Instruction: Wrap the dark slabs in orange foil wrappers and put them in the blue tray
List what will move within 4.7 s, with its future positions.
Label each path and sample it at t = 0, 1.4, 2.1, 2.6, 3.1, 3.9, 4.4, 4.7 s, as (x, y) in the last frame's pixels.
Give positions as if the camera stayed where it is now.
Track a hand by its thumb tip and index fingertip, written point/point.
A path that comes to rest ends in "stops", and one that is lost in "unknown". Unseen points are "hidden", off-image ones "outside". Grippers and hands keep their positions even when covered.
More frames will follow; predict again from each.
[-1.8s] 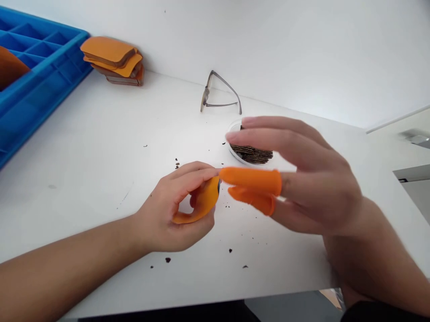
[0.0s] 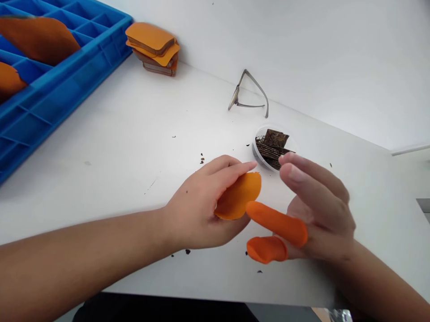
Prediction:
orange foil wrapper: (239, 196) (237, 197) (238, 184) (249, 185) (244, 187) (242, 188) (239, 189) (238, 192)
left hand: (243, 208)/(263, 177) (238, 206)/(271, 173) (243, 189)/(260, 169) (256, 188)/(263, 190) (248, 187)/(248, 197) (238, 181)/(244, 185) (245, 190)/(249, 182) (252, 214)/(266, 209)
right hand: (249, 239)/(248, 211) (255, 219)/(258, 189) (291, 211)/(285, 173) (271, 192)/(282, 175) (256, 187)/(253, 186) (258, 190)/(258, 192) (262, 192)/(247, 197) (265, 195)/(247, 203)

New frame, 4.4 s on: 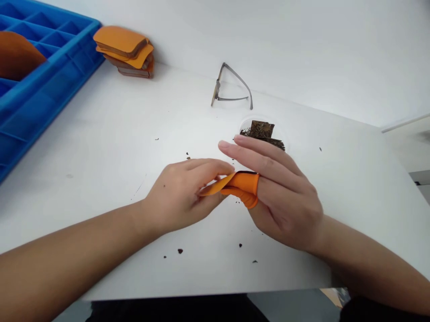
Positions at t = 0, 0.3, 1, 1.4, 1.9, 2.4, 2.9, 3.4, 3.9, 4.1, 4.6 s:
orange foil wrapper: (220, 184) (220, 187) (219, 193) (224, 207) (217, 204) (210, 191) (214, 186) (210, 180) stops
left hand: (228, 184)/(232, 176) (236, 207)/(249, 201) (244, 223)/(241, 200) (231, 219)/(245, 214) (224, 200)/(234, 199) (223, 200)/(221, 198) (234, 192)/(236, 182) (227, 188)/(214, 168) (214, 186)/(207, 167) (214, 189)/(206, 169) (220, 189)/(201, 162)
right hand: (241, 184)/(225, 191) (246, 186)/(227, 196) (246, 205)/(235, 221) (258, 216)/(243, 223) (243, 200)/(225, 203) (245, 207)/(232, 208) (256, 202)/(239, 217) (243, 190)/(214, 192) (238, 198)/(214, 197) (238, 201)/(208, 199) (235, 190)/(227, 216)

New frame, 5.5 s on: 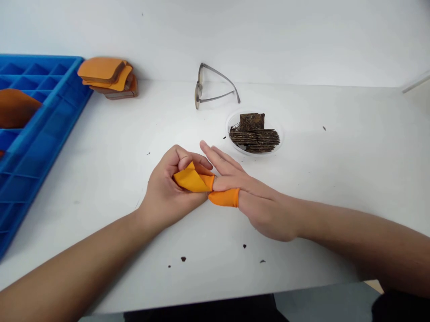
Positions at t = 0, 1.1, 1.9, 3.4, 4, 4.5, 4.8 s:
orange foil wrapper: (192, 180) (202, 196) (200, 194) (197, 190) (192, 184) (195, 182) (198, 182)
left hand: (212, 189)/(183, 174) (210, 197)/(214, 190) (211, 199)/(206, 187) (208, 197)/(193, 179) (208, 189)/(184, 181) (205, 185)/(204, 158) (206, 192)/(205, 162)
right hand: (220, 190)/(215, 215) (228, 205)/(214, 210) (223, 215)/(214, 219) (230, 221)/(219, 216) (231, 197)/(221, 206) (225, 193)/(195, 181) (225, 194)/(206, 202)

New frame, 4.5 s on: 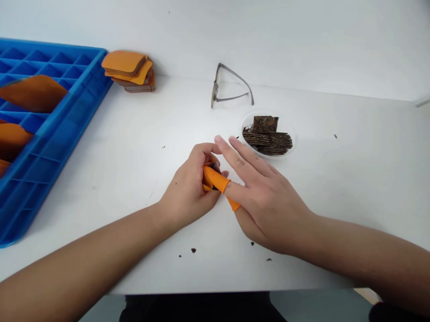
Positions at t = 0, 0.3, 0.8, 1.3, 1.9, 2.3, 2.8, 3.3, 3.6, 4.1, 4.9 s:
orange foil wrapper: (211, 177) (213, 177) (212, 181) (213, 170) (212, 173) (212, 175) (214, 186) (210, 169) (208, 168) (214, 173) (217, 181)
left hand: (218, 181)/(221, 154) (219, 188)/(222, 158) (219, 188)/(228, 162) (213, 176)/(219, 168) (225, 179)/(218, 176) (227, 177)/(215, 175) (215, 178)/(213, 179) (214, 173)/(207, 174) (215, 174)/(211, 165) (219, 177)/(222, 169) (215, 184)/(222, 182)
right hand: (240, 189)/(212, 176) (239, 191)/(220, 197) (233, 192)/(223, 211) (239, 185)/(230, 195) (246, 193)/(240, 208) (258, 194)/(236, 202) (244, 207)/(238, 211) (250, 185)/(241, 186) (257, 187)/(237, 177) (253, 186)/(229, 178) (244, 195)/(218, 192)

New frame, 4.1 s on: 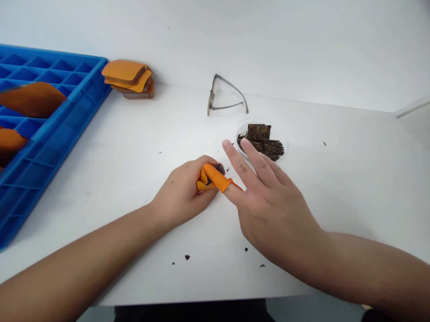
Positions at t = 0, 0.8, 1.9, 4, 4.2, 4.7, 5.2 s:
orange foil wrapper: (208, 179) (212, 187) (208, 182) hidden hidden (213, 198) (213, 198)
left hand: (214, 183)/(217, 175) (210, 190)/(217, 188) (224, 182)/(207, 185) unknown
right hand: (246, 193)/(223, 184) (238, 201)/(212, 198) (274, 127)/(267, 118) (268, 132)/(267, 125) (271, 131)/(266, 127) (267, 133)/(272, 132) (265, 136)/(273, 135)

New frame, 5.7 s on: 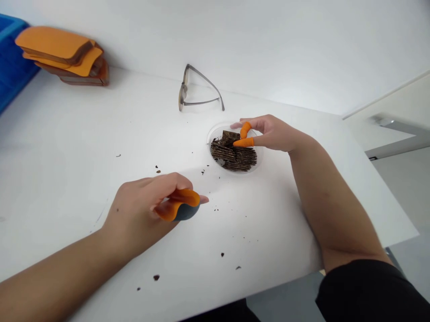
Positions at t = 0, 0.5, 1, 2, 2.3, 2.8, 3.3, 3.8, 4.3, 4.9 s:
orange foil wrapper: (182, 206) (180, 204) (183, 203) (182, 194) (180, 190) (181, 190) (180, 191) (179, 196) (179, 195) (178, 189)
dark square slab: (232, 140) (230, 139) (238, 133) (183, 206) hidden hidden (179, 189) (230, 135) (224, 139) hidden
right hand: (237, 145)/(244, 142) (231, 146)/(237, 144) (243, 136)/(240, 132) (238, 179)/(247, 202) (223, 177)/(215, 186) (234, 184)/(220, 202) (253, 192)/(234, 199) (240, 137)/(239, 136) unknown

